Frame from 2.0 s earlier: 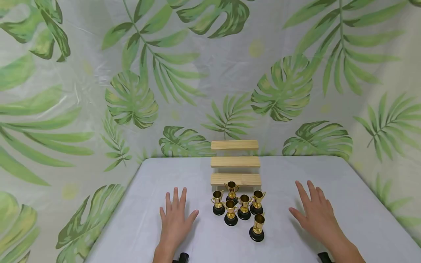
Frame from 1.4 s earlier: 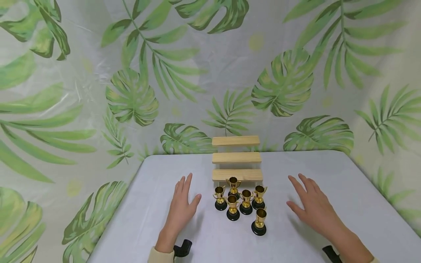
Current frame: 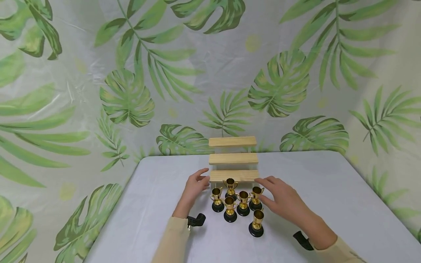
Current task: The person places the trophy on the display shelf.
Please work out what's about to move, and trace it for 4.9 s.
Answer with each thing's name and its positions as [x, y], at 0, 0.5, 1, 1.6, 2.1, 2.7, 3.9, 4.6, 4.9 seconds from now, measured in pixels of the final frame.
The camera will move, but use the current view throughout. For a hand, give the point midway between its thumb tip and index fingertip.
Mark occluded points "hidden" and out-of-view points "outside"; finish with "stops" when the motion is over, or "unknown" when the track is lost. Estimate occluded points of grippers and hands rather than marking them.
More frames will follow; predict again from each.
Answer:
small gold trophy with black base: [256, 199] [256, 199] [256, 199] [256, 199] [257, 200] [262, 198] [260, 182] [255, 169] [252, 165]
right hand: [258, 188] [256, 191] [256, 192] [256, 193] [256, 193] [263, 193] [263, 178] [258, 165] [255, 161]

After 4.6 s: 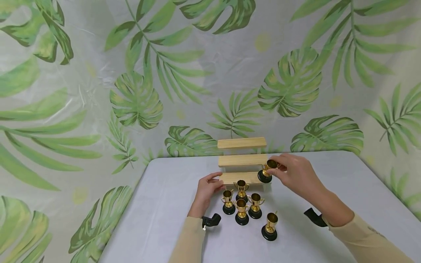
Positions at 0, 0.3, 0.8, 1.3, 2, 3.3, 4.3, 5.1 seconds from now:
small gold trophy with black base: [267, 171] [264, 167] [256, 159] [249, 153] [239, 146] [228, 133] stops
right hand: [270, 167] [267, 163] [258, 156] [251, 150] [240, 143] [226, 127] stops

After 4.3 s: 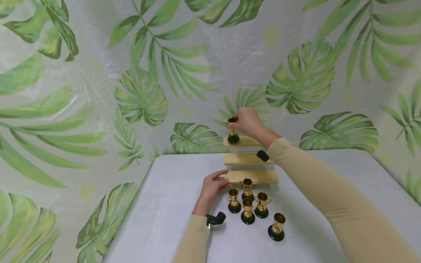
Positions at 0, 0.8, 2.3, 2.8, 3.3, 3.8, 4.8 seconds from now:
right hand: [232, 124] [231, 124] [236, 118] [240, 121] [253, 135] [264, 155] [276, 205]

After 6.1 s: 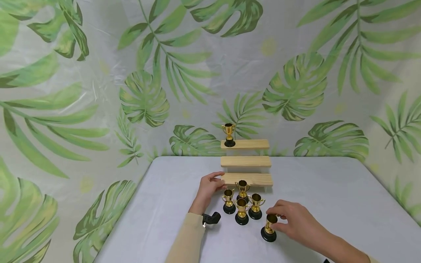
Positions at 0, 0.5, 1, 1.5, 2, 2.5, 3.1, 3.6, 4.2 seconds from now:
small gold trophy with black base: [270, 228] [270, 228] [272, 227] [275, 223] [279, 220] [281, 215] [282, 203] [282, 194] [278, 181]
right hand: [270, 220] [270, 220] [272, 220] [275, 215] [279, 212] [282, 208] [284, 197] [284, 188] [281, 174]

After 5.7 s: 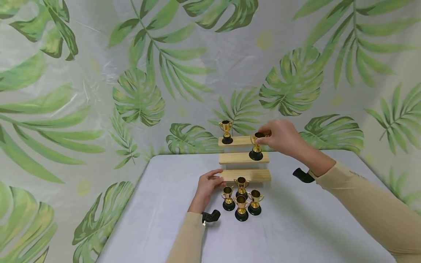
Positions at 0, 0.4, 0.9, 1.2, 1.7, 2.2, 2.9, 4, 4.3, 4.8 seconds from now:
small gold trophy with black base: [257, 146] [253, 140] [250, 136] [248, 134] [246, 133] [244, 132] stops
right hand: [259, 139] [255, 132] [251, 127] [249, 126] [246, 128] [243, 127] [242, 126] [241, 123] [242, 123] [246, 121]

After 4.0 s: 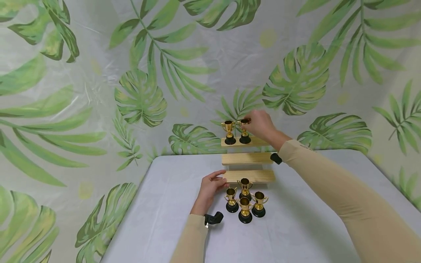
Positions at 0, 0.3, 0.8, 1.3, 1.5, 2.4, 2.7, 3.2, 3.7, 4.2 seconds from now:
right hand: [244, 123] [245, 123] [249, 121] [256, 125] [259, 126] [264, 138] [264, 146] [263, 162] [263, 180] [262, 193]

